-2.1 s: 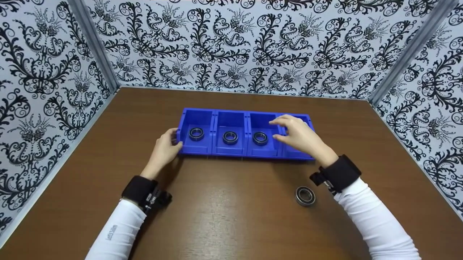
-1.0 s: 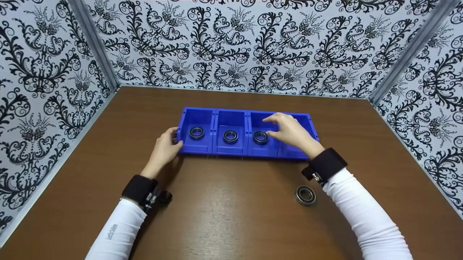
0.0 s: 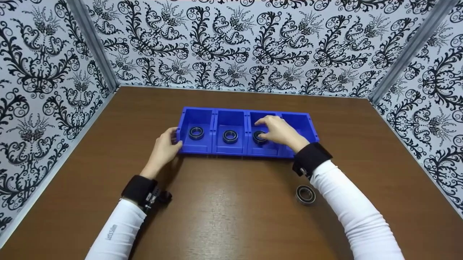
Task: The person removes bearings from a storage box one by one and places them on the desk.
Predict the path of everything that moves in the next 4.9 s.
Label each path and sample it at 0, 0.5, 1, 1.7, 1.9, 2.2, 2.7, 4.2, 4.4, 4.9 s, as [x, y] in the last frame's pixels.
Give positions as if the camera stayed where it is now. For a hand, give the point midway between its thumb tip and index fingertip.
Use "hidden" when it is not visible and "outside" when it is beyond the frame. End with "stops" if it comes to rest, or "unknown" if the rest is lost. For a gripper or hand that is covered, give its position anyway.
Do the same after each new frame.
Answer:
right hand: [259, 132] [257, 134] [257, 138] stops

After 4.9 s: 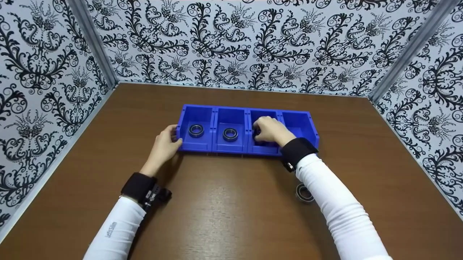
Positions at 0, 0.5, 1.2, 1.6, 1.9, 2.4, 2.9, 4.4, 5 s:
metal ball bearing with black seal: [259, 131] [259, 129] [260, 126] [261, 125] [261, 124] [262, 122] [263, 120] [264, 122] [265, 126]
right hand: [259, 137] [258, 133] [257, 131] [257, 130] [258, 129] [258, 127] [259, 125] [259, 127] [260, 131]

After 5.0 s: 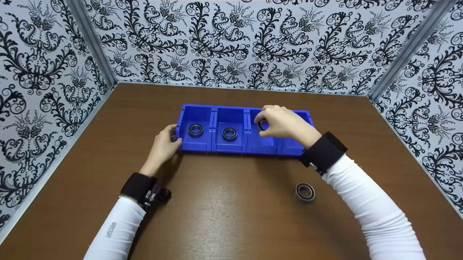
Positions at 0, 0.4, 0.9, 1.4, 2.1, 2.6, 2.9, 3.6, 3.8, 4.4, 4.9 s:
metal ball bearing with black seal: [265, 125] [266, 128] [266, 132] [267, 139] [267, 149] [268, 154] [268, 159] [268, 168] [268, 170] [267, 176] [266, 182]
right hand: [260, 130] [260, 133] [261, 139] [261, 146] [263, 155] [264, 161] [265, 165] [266, 176] [265, 177] [264, 183] [263, 189]

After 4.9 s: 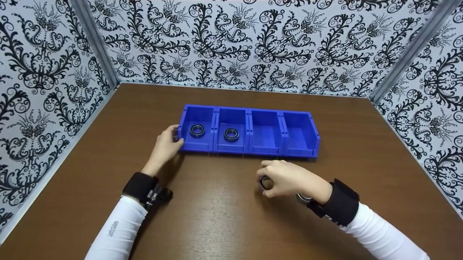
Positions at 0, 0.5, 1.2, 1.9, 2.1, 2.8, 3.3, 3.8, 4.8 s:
metal ball bearing with black seal: [267, 183] [267, 188] [267, 191] stops

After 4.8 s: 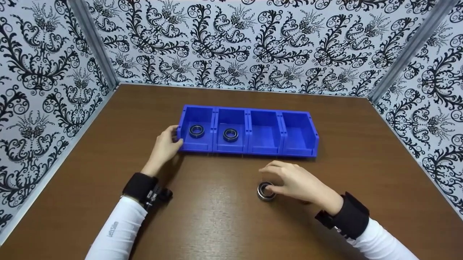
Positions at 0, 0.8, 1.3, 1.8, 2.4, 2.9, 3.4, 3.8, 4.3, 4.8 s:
right hand: [265, 181] [283, 161] [299, 151] [311, 146] [322, 145] [320, 145] [315, 145] [315, 143] stops

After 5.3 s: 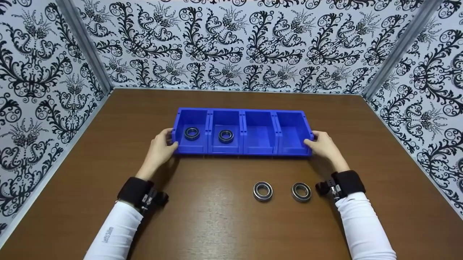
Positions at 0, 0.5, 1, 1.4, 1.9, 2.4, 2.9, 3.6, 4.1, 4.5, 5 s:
left hand: [176, 137] [176, 137] [174, 134] [177, 132] [189, 126] [203, 124] [217, 127] [230, 130] [232, 131] [232, 133] [230, 137]

